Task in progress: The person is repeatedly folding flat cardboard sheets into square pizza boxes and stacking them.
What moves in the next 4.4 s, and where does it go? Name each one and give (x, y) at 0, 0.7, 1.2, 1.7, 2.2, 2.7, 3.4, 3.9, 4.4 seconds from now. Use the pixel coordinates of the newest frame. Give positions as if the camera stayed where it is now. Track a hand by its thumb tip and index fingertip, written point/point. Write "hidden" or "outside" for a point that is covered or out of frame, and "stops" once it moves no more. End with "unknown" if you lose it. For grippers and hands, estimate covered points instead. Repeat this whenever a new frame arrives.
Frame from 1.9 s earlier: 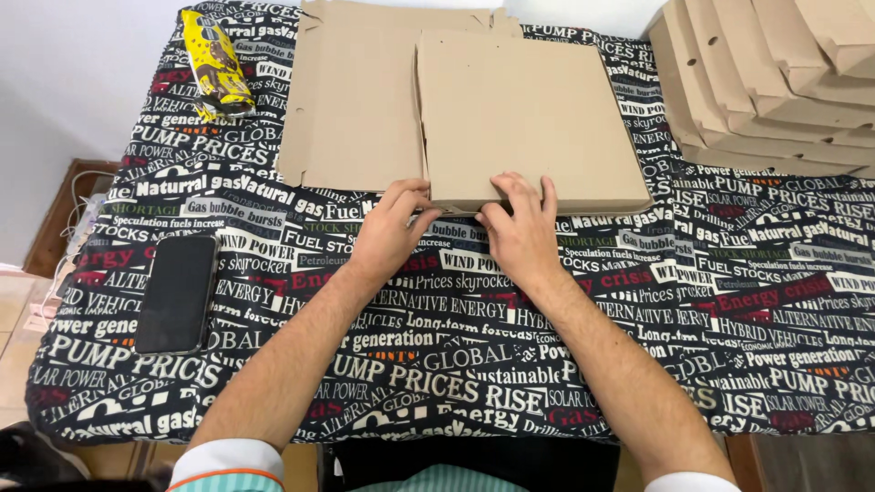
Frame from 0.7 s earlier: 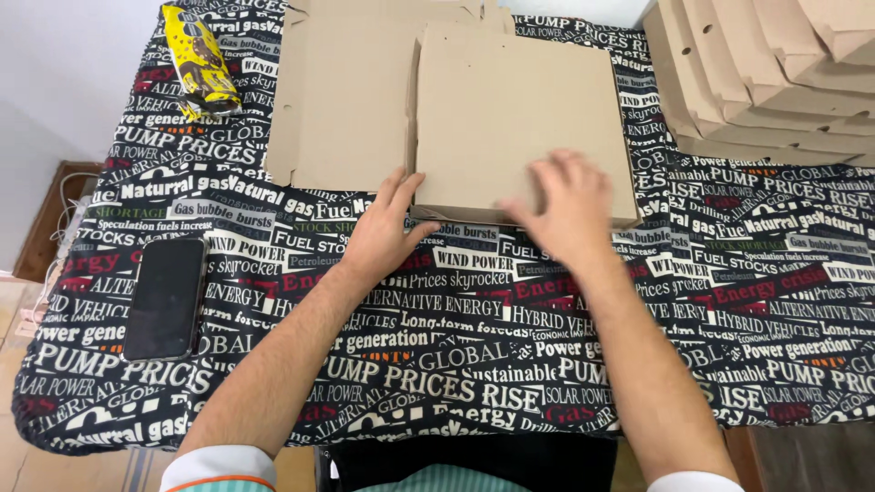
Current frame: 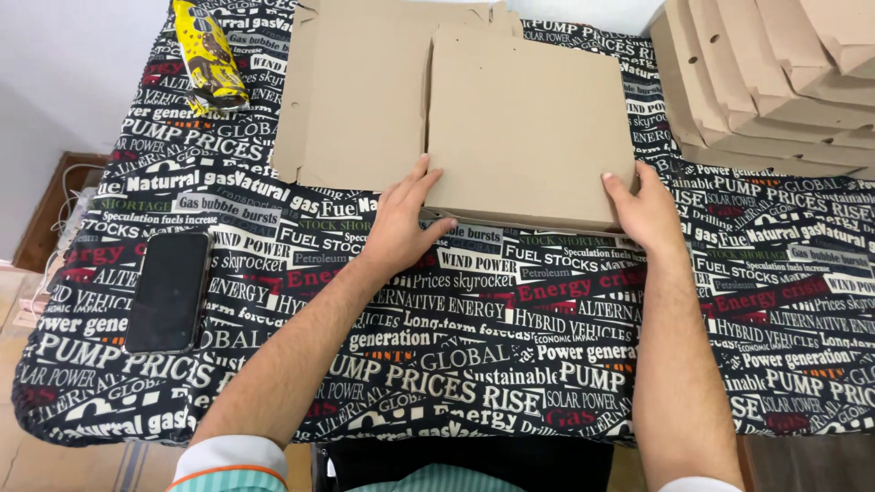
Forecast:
brown cardboard pizza box: (528, 126) (539, 132) (531, 128) (524, 122) (504, 114) (505, 113) (475, 134) (473, 176) (433, 206)
left hand: (456, 223)/(441, 170) (463, 227)/(456, 181) (450, 209)/(455, 177) (435, 211)/(435, 163) (409, 187)/(379, 138) (421, 187)/(389, 143) (352, 188)/(315, 123) (270, 209)/(175, 126) (293, 124)/(295, 116)
right hand: (603, 174)/(630, 164) (613, 178)/(646, 156) (606, 171)/(627, 152) (696, 142)/(633, 137) (583, 216)/(616, 135) (586, 179)/(615, 135) (565, 188)/(615, 142) (586, 216)/(596, 173) (537, 197)/(535, 191)

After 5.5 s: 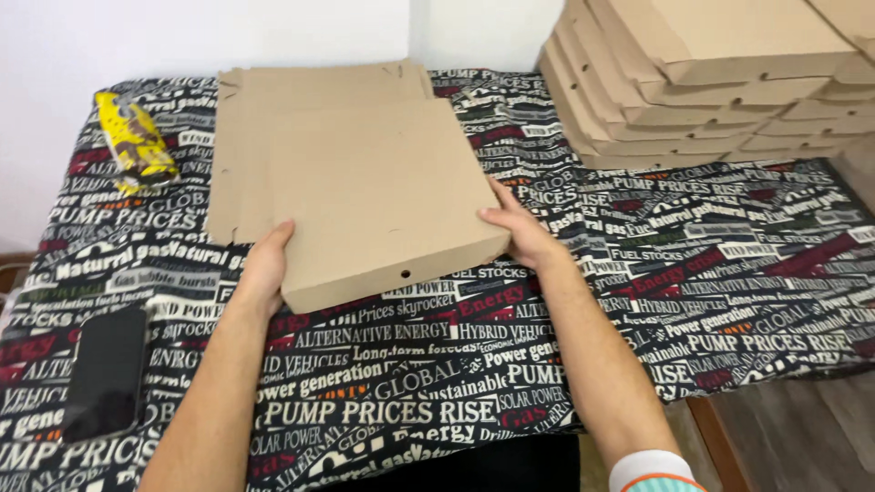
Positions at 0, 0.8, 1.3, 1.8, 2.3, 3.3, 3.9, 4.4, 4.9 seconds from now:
brown cardboard pizza box: (383, 195) outside outside outside outside outside outside stops
left hand: (297, 219)/(299, 221) (294, 218)/(328, 226) (304, 221)/(336, 232) (310, 226)/(336, 234) (319, 233)/(340, 239) (336, 246)/(345, 244) (347, 251)/(352, 245) stops
right hand: (477, 210)/(487, 174) (721, 118)/(755, 96) (753, 39)/(825, 73) (705, 24)/(784, 45) (676, 28)/(773, 24) (651, 37)/(758, 30) (628, 92)/(685, 72) (597, 127)/(651, 101) (557, 171)/(599, 147)

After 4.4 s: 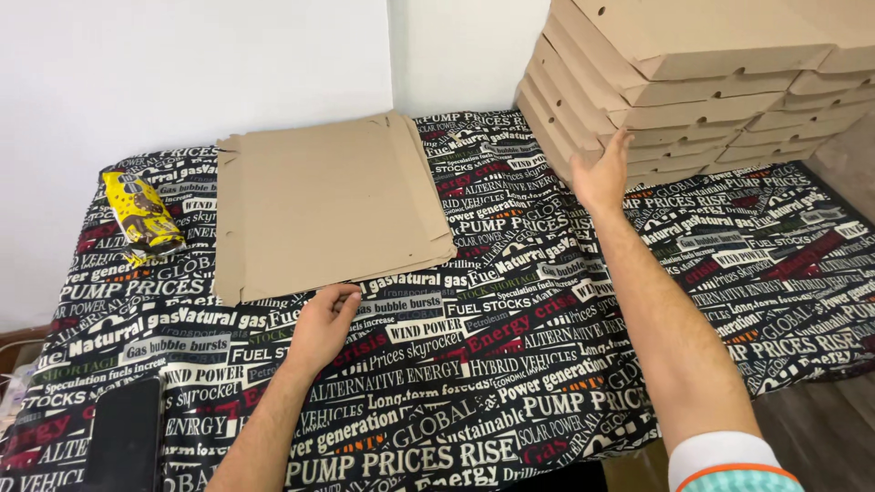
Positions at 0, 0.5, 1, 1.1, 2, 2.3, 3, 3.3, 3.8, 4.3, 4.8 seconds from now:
flat cardboard pizza box blank: (330, 202) (330, 202) (330, 202) (330, 202) (330, 202) (313, 200) (330, 205) (337, 207) (346, 211) stops
left hand: (356, 297)/(361, 291) (358, 300)/(363, 293) (361, 300)/(364, 294) (363, 300)/(365, 294) (363, 302)/(363, 296) (363, 303)/(364, 297) (315, 283)/(314, 282) (327, 292)/(324, 287) stops
right hand: (578, 156)/(625, 127) (547, 199)/(583, 173) (566, 185)/(607, 159) (561, 191)/(600, 164) (403, 264)/(403, 251) (410, 251)/(416, 246) (417, 269)/(419, 251) (418, 267)/(415, 254) (409, 275)/(412, 259) (441, 268)/(454, 251) (466, 262)/(468, 252)

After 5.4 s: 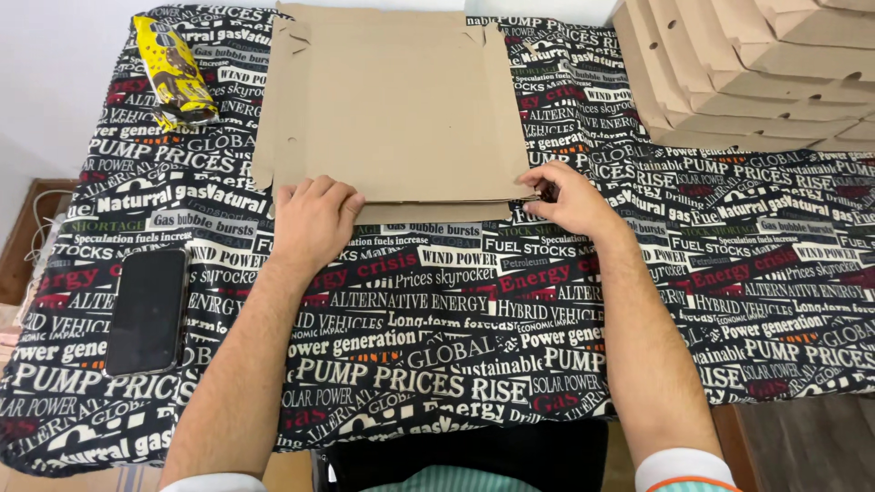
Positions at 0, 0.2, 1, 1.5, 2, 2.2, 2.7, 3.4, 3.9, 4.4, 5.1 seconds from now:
flat cardboard pizza box blank: (396, 112) (396, 115) (392, 104) (395, 91) (394, 93) (396, 92) (396, 96) (395, 98) (393, 95) (393, 112) (420, 123)
left hand: (360, 195)/(350, 198) (363, 201)/(353, 198) (359, 185)/(348, 188) (384, 196)/(379, 199) (404, 220)/(400, 211) (392, 210)/(392, 208) (378, 211)/(386, 217) (370, 212)/(371, 214) (377, 192)/(372, 193) (384, 195)/(381, 194) (408, 213)/(409, 205)
right hand: (526, 210)/(522, 182) (524, 219)/(519, 180) (527, 183)/(522, 174) (543, 151)/(540, 148) (541, 151)/(538, 149) (540, 152)/(538, 149) (541, 152)/(537, 150) (536, 152)/(532, 149) (523, 167)/(521, 164) (477, 209)/(477, 182) (447, 211)/(444, 202)

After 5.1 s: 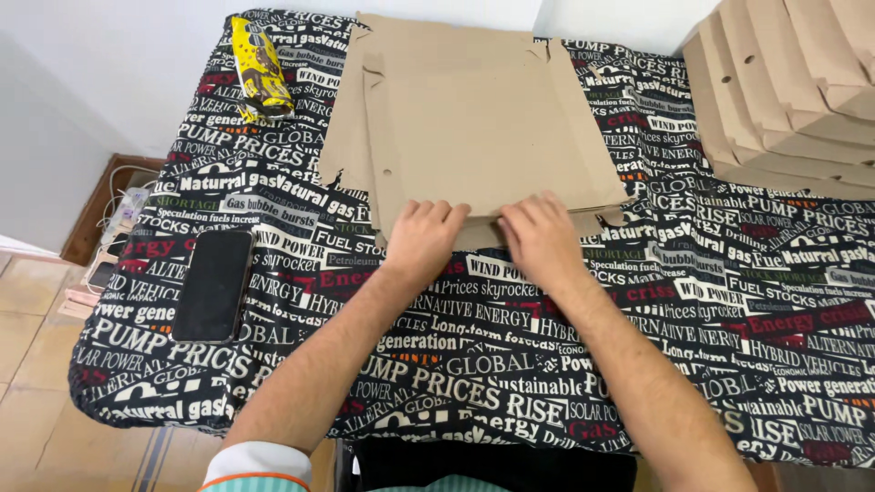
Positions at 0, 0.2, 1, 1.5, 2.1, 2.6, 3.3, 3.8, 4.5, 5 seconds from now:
flat cardboard pizza box blank: (485, 137) (495, 141) (501, 131) (503, 131) (507, 129) (509, 130) (509, 131) (511, 126) (512, 133) (510, 152)
left hand: (459, 222)/(461, 214) (439, 208)/(443, 203) (418, 238)/(416, 226) (418, 233)/(418, 226) (431, 223)/(423, 226) (454, 221)/(449, 217) (471, 258)/(473, 213) (470, 239)/(467, 203) (425, 202)/(431, 187) (458, 240)/(450, 232)
right hand: (499, 223)/(497, 215) (507, 221)/(500, 214) (493, 224)/(510, 185) (495, 231)/(512, 185) (495, 232)/(512, 184) (494, 232)/(512, 185) (495, 232)/(513, 187) (490, 237)/(511, 191) (483, 241)/(496, 201) (460, 260)/(467, 247)

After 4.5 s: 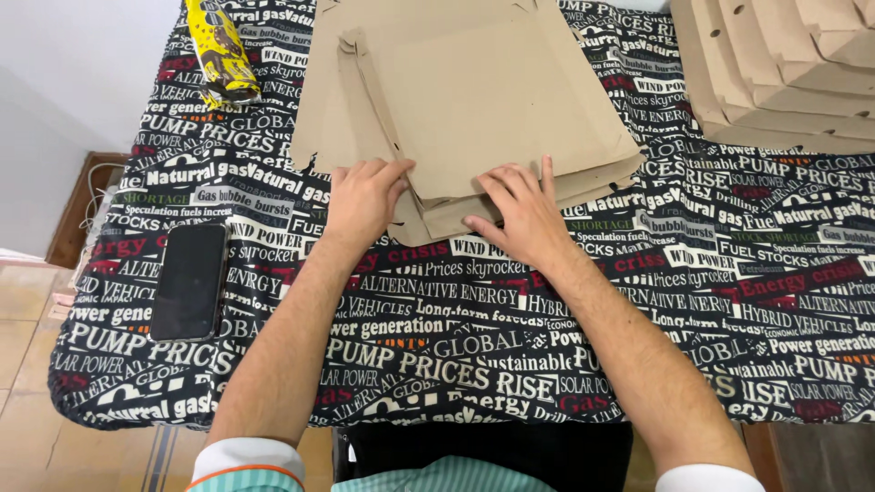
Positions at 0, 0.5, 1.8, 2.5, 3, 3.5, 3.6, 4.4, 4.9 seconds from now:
flat cardboard pizza box blank: (489, 104) (487, 124) (509, 112) (486, 116) (501, 104) (502, 104) (503, 102) (510, 102) (511, 104)
left hand: (404, 183)/(409, 166) (439, 220)/(431, 212) (379, 157)/(375, 125) (452, 197)/(451, 199) (392, 204)/(392, 183) (402, 200)/(400, 193) (407, 196)/(402, 192) (435, 190)/(427, 192) (414, 217)/(405, 193)
right hand: (465, 219)/(477, 177) (442, 240)/(450, 226) (486, 216)/(491, 216) (488, 215)/(492, 205) (523, 199)/(520, 184) (484, 195)/(488, 187) (484, 194)/(487, 188) (486, 192)/(486, 188) (476, 212)/(495, 182)

